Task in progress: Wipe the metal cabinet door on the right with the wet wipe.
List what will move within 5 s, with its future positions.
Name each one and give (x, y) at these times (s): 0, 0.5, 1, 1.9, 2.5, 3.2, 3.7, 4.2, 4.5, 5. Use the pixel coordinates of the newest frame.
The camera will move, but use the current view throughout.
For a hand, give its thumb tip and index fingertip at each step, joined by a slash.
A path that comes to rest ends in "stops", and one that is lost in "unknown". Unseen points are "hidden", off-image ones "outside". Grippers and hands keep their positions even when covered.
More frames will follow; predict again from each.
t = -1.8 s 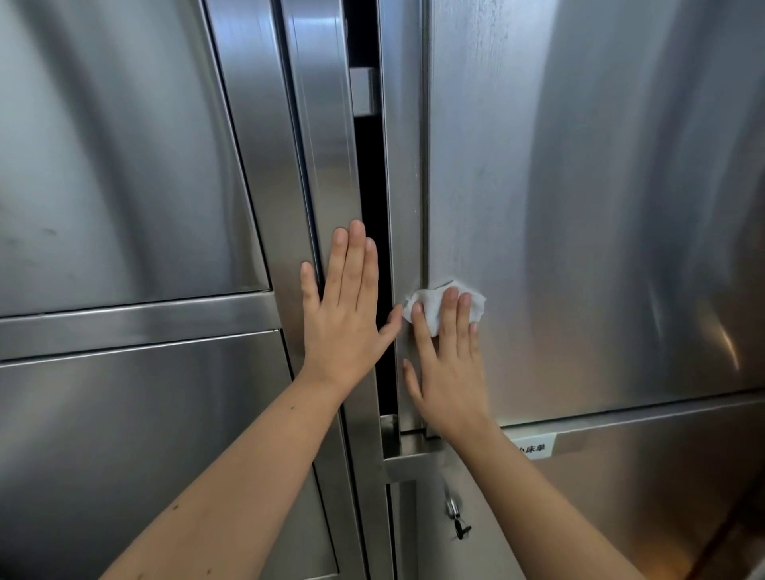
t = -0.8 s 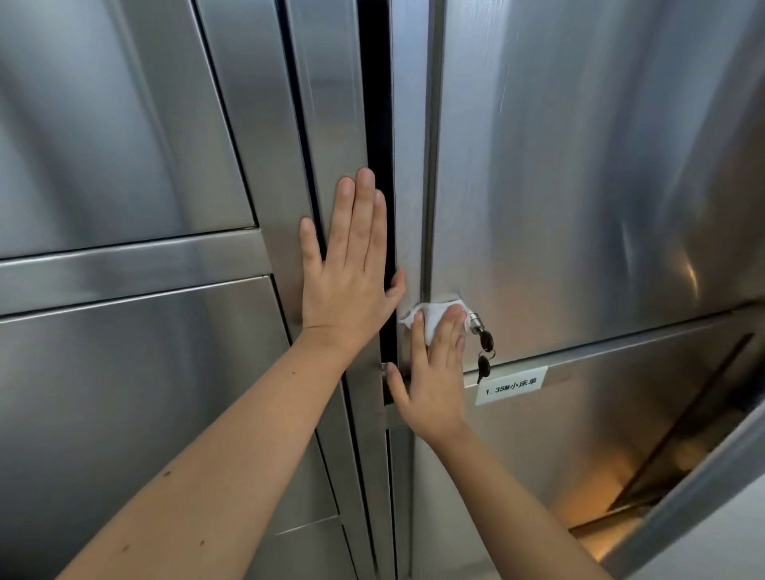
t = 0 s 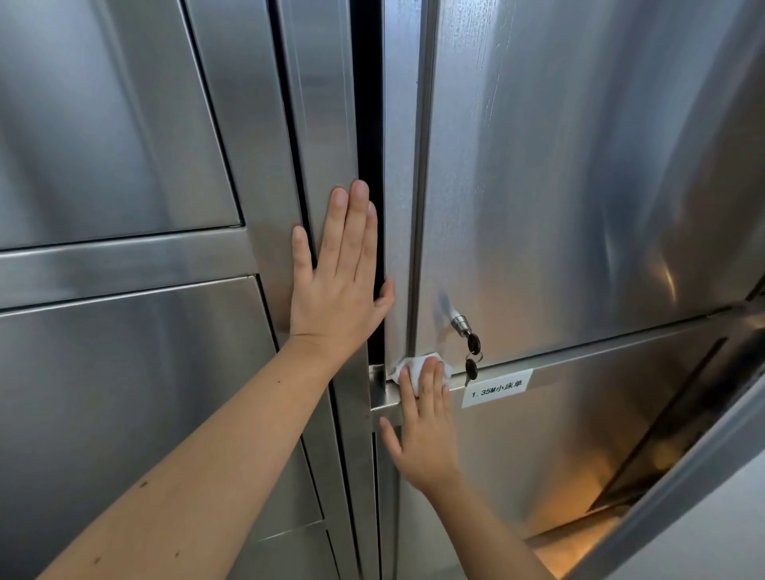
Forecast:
white wet wipe: (421, 372) (425, 358) (431, 301) outside outside hidden hidden hidden hidden hidden
left hand: (386, 267)/(364, 197) (387, 267)/(366, 196) (389, 262)/(361, 190) outside unknown
right hand: (381, 411)/(406, 365) (389, 397)/(407, 354) (378, 350)/(411, 297) outside outside unknown

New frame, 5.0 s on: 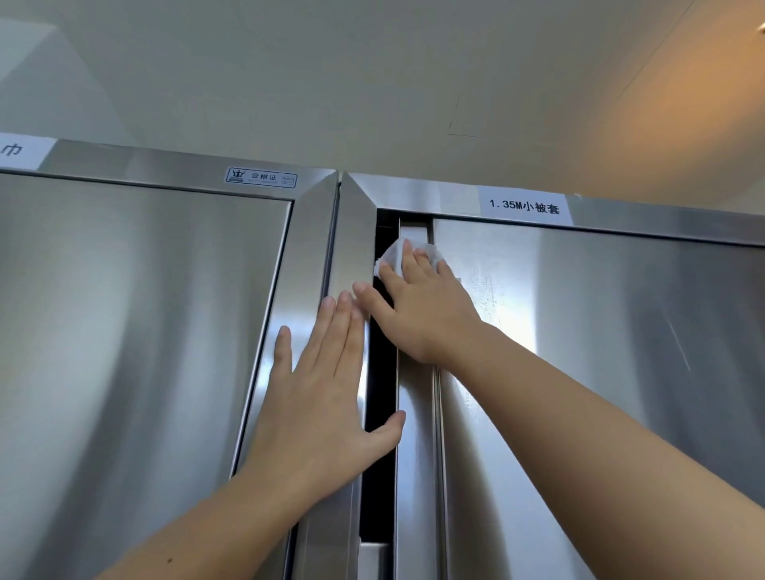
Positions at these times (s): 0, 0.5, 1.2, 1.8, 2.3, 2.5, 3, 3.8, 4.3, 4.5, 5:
white wet wipe: (410, 263) (406, 257) (409, 279) (408, 369) (411, 448) (409, 499) (406, 575) outside outside outside outside
left hand: (403, 401)/(351, 288) (357, 390)/(339, 293) (344, 389)/(338, 310) (325, 428)/(330, 361) (312, 490)/(319, 408) (308, 510)/(316, 424) (302, 566)/(309, 471) outside/(301, 579) outside stops
right hand: (358, 285)/(379, 255) (361, 284)/(379, 246) (358, 304)/(383, 268) (351, 416)/(378, 347) (344, 509)/(388, 418) (329, 579)/(385, 463) outside/(380, 533) outside/(382, 566) outside outside outside

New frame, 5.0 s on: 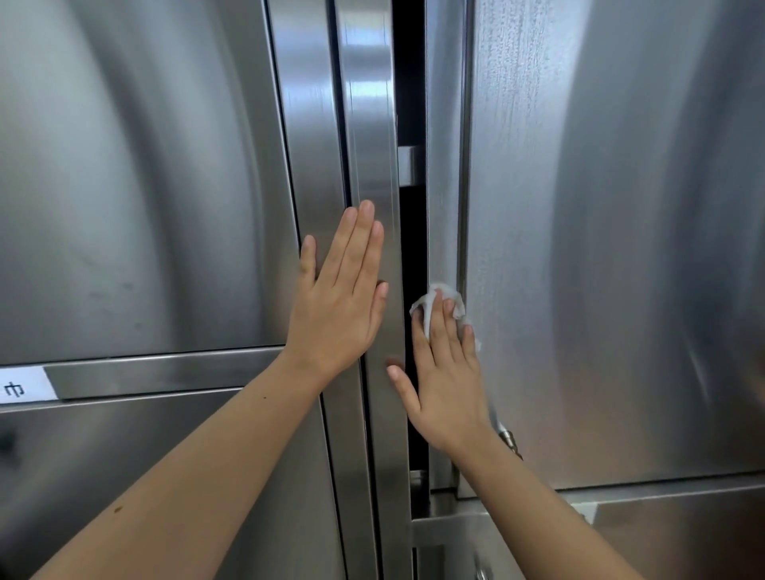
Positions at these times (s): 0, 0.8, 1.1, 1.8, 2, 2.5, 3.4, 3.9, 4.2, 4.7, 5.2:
white wet wipe: (439, 310) (438, 321) (438, 323) (440, 400) (439, 374) (439, 439) (437, 475) (437, 487) (433, 489) (446, 494) (486, 518)
stainless steel sliding cabinet door: (598, 227) (598, 227) (598, 227) (598, 227) (598, 227) (598, 227) (598, 227) (586, 349) (575, 348) (588, 352) (602, 371)
left hand: (376, 272)/(368, 214) (377, 274)/(370, 217) (381, 290)/(373, 234) (394, 387)/(381, 338) (396, 388)/(379, 340) (404, 410)/(383, 358) (401, 406)/(381, 358) (432, 413)/(382, 361) (425, 412)/(379, 360) (407, 414)/(380, 357) (408, 442)/(388, 387)
right hand: (391, 356)/(420, 304) (393, 368)/(421, 310) (392, 374)/(419, 317) (399, 443)/(421, 390) (399, 420)/(420, 365) (404, 486)/(420, 429) (403, 528)/(421, 469) (406, 542)/(419, 480) (412, 549)/(418, 487) (429, 569)/(440, 500) outside/(478, 518)

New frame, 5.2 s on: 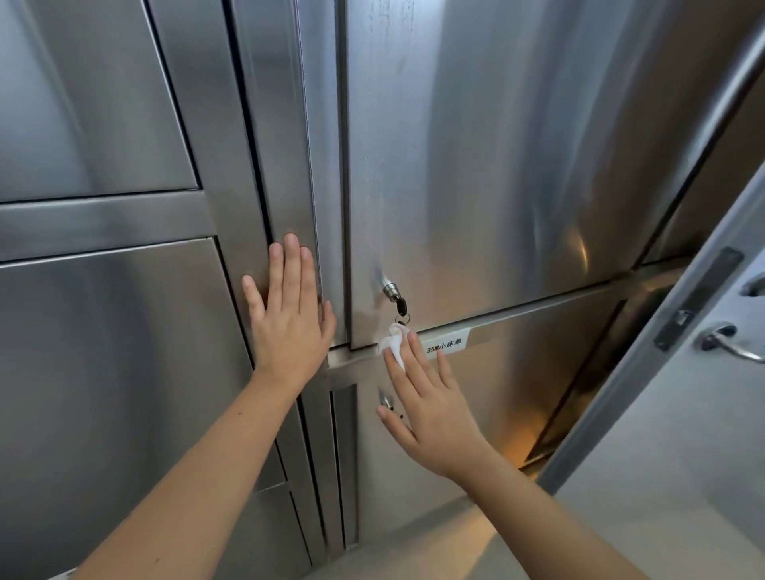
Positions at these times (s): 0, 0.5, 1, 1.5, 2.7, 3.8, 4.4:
white wet wipe: (394, 342) (387, 353) (370, 358) (370, 357) (362, 391) (364, 382) (365, 391)
left hand: (320, 297)/(295, 243) (308, 351)/(299, 300) (322, 385)/(306, 344) (323, 387)/(310, 359) (335, 407)/(318, 380) stops
right hand: (379, 400)/(388, 345) (375, 399)/(379, 346) (355, 402)/(354, 359) (348, 398)/(352, 356) (348, 425)/(351, 383) (345, 404)/(353, 374) (345, 411)/(352, 385)

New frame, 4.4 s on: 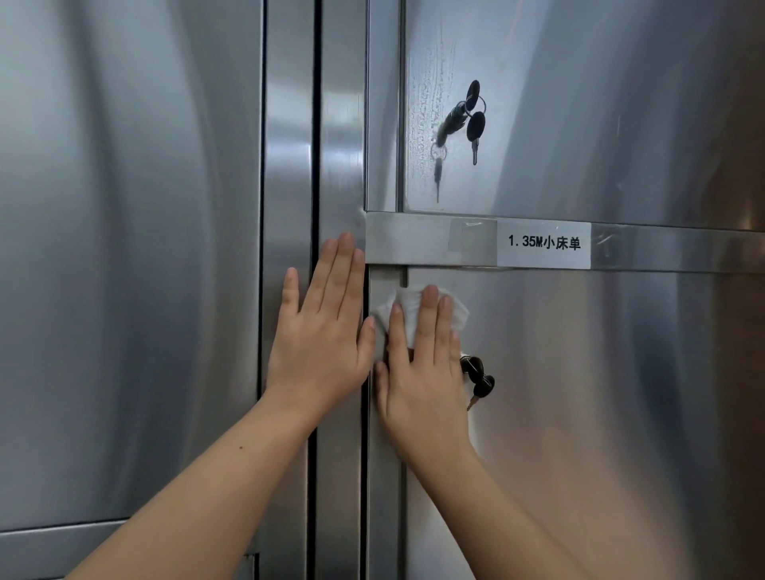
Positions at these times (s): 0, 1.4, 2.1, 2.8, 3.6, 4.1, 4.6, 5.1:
white wet wipe: (423, 315) (419, 408) (418, 428) (419, 460) (422, 490) (422, 496) (424, 455) (423, 451)
left hand: (365, 312)/(348, 247) (368, 379)/(346, 311) (365, 436)/(347, 372) (363, 438)/(346, 375) (361, 439)/(346, 373) (361, 437)/(345, 374) (361, 437)/(344, 373) (362, 445)/(344, 381)
right hand: (387, 354)/(401, 302) (380, 468)/(399, 402) (383, 480)/(398, 416) (375, 511)/(400, 445) (375, 548)/(399, 475) (381, 553)/(398, 483) (376, 512)/(399, 446) (374, 511)/(399, 440)

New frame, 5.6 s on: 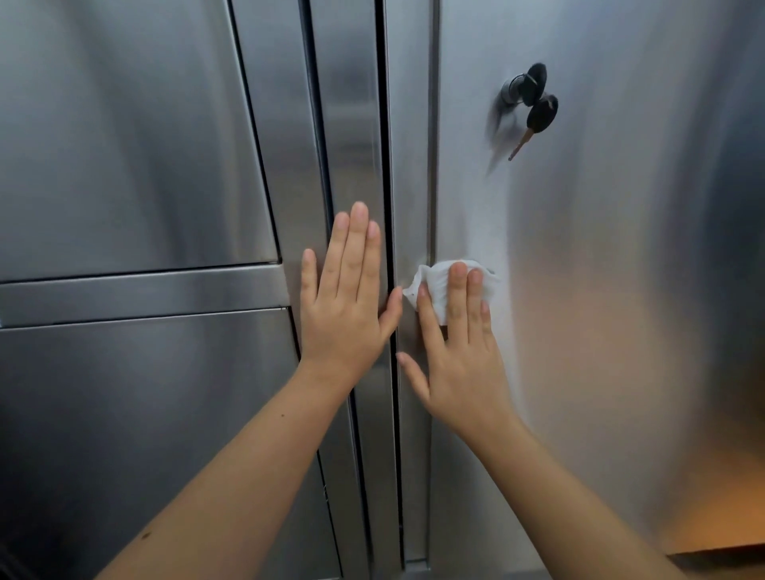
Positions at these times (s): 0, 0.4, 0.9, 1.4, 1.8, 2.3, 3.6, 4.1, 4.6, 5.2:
white wet wipe: (452, 288) (447, 326) (448, 357) (443, 429) (445, 410) (443, 439) (436, 456) (438, 494) (438, 531) (438, 554)
left hand: (392, 274)/(362, 219) (394, 332)/(363, 289) (393, 371)/(363, 334) (398, 435)/(370, 407) (399, 445)/(374, 418) (398, 443)/(373, 416) (397, 478)/(372, 446) (400, 480)/(376, 446) stops
right hand: (402, 341)/(429, 279) (402, 373)/(426, 317) (402, 402)/(429, 348) (418, 470)/(427, 423) (412, 456)/(428, 406) (401, 486)/(425, 430) (414, 498)/(425, 452) (423, 538)/(426, 490) (426, 571)/(428, 525) outside/(427, 545)

